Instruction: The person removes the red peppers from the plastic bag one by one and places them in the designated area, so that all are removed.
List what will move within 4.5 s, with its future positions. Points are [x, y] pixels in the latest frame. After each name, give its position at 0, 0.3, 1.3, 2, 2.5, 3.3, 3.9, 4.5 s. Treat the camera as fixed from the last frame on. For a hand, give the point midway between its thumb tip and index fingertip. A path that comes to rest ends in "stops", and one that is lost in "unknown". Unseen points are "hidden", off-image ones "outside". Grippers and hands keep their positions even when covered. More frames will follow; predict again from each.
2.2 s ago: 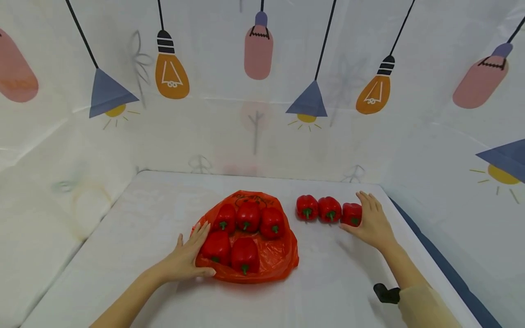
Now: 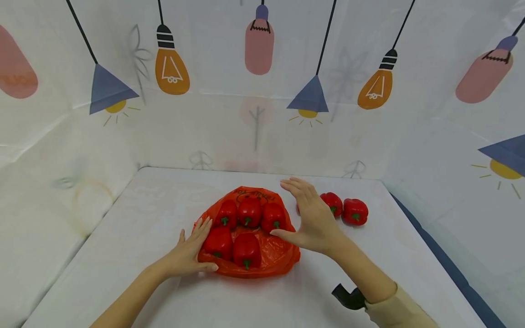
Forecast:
red bell pepper: [247, 251] [247, 251] [247, 251] [244, 249] [251, 227] [270, 215] [291, 211] [310, 209]
right hand: [278, 210] [264, 215] [239, 244] [238, 250] [244, 229] [266, 218] [288, 212] [308, 210]

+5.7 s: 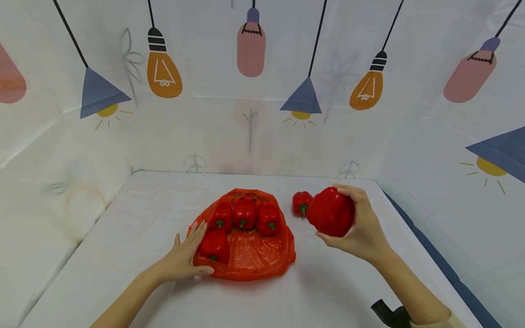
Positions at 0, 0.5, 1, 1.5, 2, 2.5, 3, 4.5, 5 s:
red bell pepper: [331, 212] [337, 212] [330, 219] [314, 233] [309, 232] stops
right hand: [331, 214] [336, 216] [329, 222] [313, 235] [307, 233] [311, 230] [316, 221] [276, 219] [262, 219]

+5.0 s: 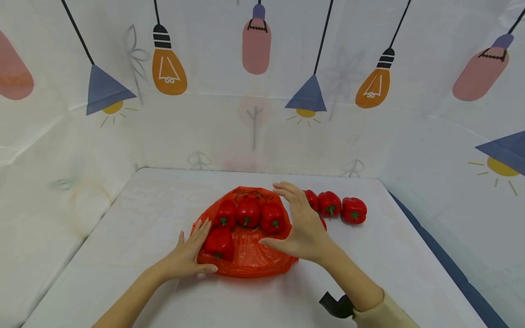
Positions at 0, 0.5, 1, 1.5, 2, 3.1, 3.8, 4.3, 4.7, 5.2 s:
red bell pepper: [219, 242] [219, 242] [219, 242] [219, 242] [218, 242] [225, 239] [237, 224] [253, 218] [265, 215] [281, 212]
right hand: [267, 218] [254, 221] [239, 226] [223, 234] [213, 242] [222, 240] [232, 226] [249, 220] [262, 216] [279, 213]

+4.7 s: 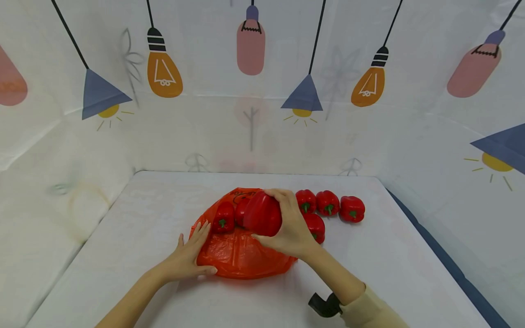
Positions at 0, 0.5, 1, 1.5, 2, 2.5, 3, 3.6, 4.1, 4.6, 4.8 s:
red bell pepper: [262, 215] [279, 211] [290, 210] [306, 207] [323, 208] [337, 209] [346, 210] [354, 213] [344, 226] [335, 230] [335, 229]
right hand: [260, 216] [276, 213] [288, 211] [307, 210] [324, 211] [339, 213] [349, 214] [357, 218] [345, 231] [335, 234] [335, 233]

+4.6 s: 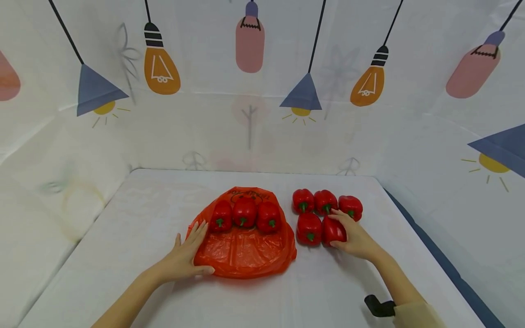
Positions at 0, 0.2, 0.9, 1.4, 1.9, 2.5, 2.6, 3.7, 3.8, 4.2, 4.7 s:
right hand: [332, 233] [333, 233] [329, 219] [310, 220] [291, 223] [276, 221] [273, 220] [255, 207] stops

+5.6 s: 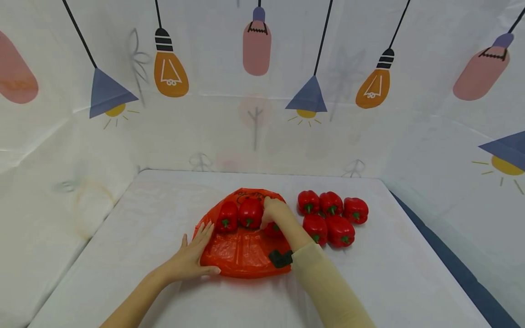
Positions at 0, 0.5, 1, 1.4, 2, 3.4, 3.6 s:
red bell pepper: [273, 225] [275, 230] [262, 207] [263, 197] [279, 200] [334, 205] [343, 205]
right hand: [263, 215] [264, 221] [259, 205] [261, 196] [276, 200] [336, 207] [345, 207]

